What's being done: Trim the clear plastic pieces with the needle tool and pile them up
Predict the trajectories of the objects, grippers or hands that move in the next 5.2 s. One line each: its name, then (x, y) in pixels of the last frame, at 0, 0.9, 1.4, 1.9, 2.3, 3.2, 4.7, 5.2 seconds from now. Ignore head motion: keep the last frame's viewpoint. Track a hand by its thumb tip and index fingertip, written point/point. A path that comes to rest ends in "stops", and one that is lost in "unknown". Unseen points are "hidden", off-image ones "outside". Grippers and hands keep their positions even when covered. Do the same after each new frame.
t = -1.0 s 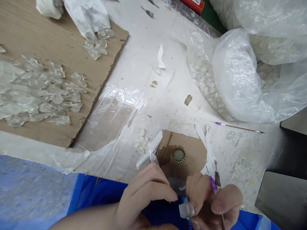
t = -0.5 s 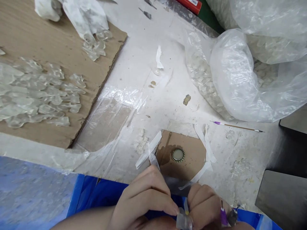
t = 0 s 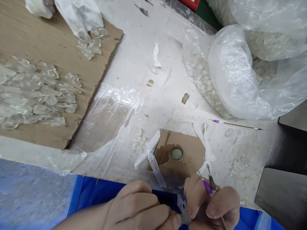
wooden needle tool with purple and grey tips: (214, 197) (219, 218) (221, 228) (216, 214) (212, 200) (208, 218) hidden hidden
clear plastic piece: (184, 210) (182, 212) (178, 208) (179, 211) (180, 214) (170, 225) hidden hidden
left hand: (165, 211)/outside (184, 220)/(179, 217) (177, 213)/(177, 215) (168, 199)/(169, 205) (178, 225)/(181, 210) outside/(186, 213) outside outside

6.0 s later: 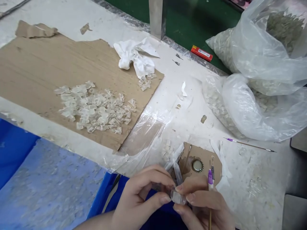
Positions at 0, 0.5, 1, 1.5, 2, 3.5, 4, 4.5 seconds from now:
wooden needle tool with purple and grey tips: (211, 188) (212, 202) (208, 198) (204, 191) (211, 192) hidden hidden (225, 204)
clear plastic piece: (178, 197) (173, 199) (174, 196) (174, 199) (173, 195) (181, 195) (179, 203) (182, 206)
left hand: (173, 198)/(177, 190) (174, 206)/(169, 204) (168, 209)/(172, 197) (179, 204)/(161, 228) (172, 197)/(172, 212) (183, 196)/(178, 212) (178, 212)/(175, 221) (179, 207)/(174, 223)
right hand: (182, 202)/(183, 202) (179, 206)/(179, 209) (177, 204)/(187, 226) (184, 208)/(201, 226) (195, 222)/(190, 214) unknown

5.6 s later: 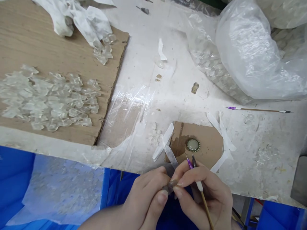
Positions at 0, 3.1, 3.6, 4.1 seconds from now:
wooden needle tool with purple and grey tips: (201, 188) (198, 190) (224, 202) (213, 197)
clear plastic piece: (170, 187) (171, 194) (169, 187) (176, 201)
left hand: (166, 195)/(178, 200) outside/(168, 203) (167, 195)/(181, 170) (170, 214)/(177, 192)
right hand: (172, 184)/(177, 193) (180, 201)/(185, 204) (189, 190)/(200, 197) (179, 204)/(197, 212)

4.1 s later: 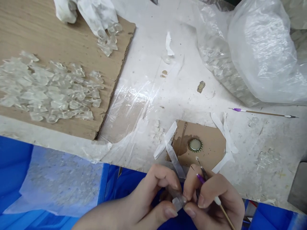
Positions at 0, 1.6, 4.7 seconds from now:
clear plastic piece: (178, 203) (181, 195) (180, 180)
left hand: (174, 216)/(180, 193) (182, 205)/(177, 202) (175, 182)/(184, 186)

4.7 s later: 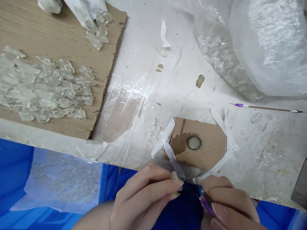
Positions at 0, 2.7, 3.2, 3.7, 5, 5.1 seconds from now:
clear plastic piece: (177, 181) (176, 184) (177, 200) (177, 205) hidden hidden
left hand: (172, 183)/(182, 187) (178, 192)/(177, 192) (188, 215)/(192, 193) (188, 217)/(181, 207) (5, 109)/(45, 128) (54, 128)/(82, 147)

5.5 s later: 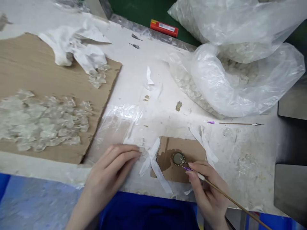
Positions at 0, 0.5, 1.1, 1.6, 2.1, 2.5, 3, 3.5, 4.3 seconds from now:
wooden needle tool with purple and grey tips: (218, 190) (210, 185) (215, 208) (212, 207) (199, 211) (219, 194) (219, 197) (215, 210) (223, 200)
clear plastic piece: (142, 152) (148, 179) (164, 195) (166, 196) (167, 199) (169, 196) (162, 194) (165, 199) (164, 195)
left hand: (134, 154)/(142, 156) (149, 181)/(153, 173) (167, 196)/(162, 197) (168, 198)/(169, 199) (170, 199)/(169, 204) (166, 197)/(169, 197) (166, 197)/(169, 189) (168, 202)/(171, 193) (169, 198)/(170, 197)
right hand: (191, 169)/(186, 167) (188, 165)/(183, 166) (193, 198)/(186, 196) (183, 196)/(178, 194) (183, 210)/(174, 206) (194, 185)/(188, 187) (193, 181)/(189, 178) (189, 206)/(186, 203) (194, 182)/(186, 187)

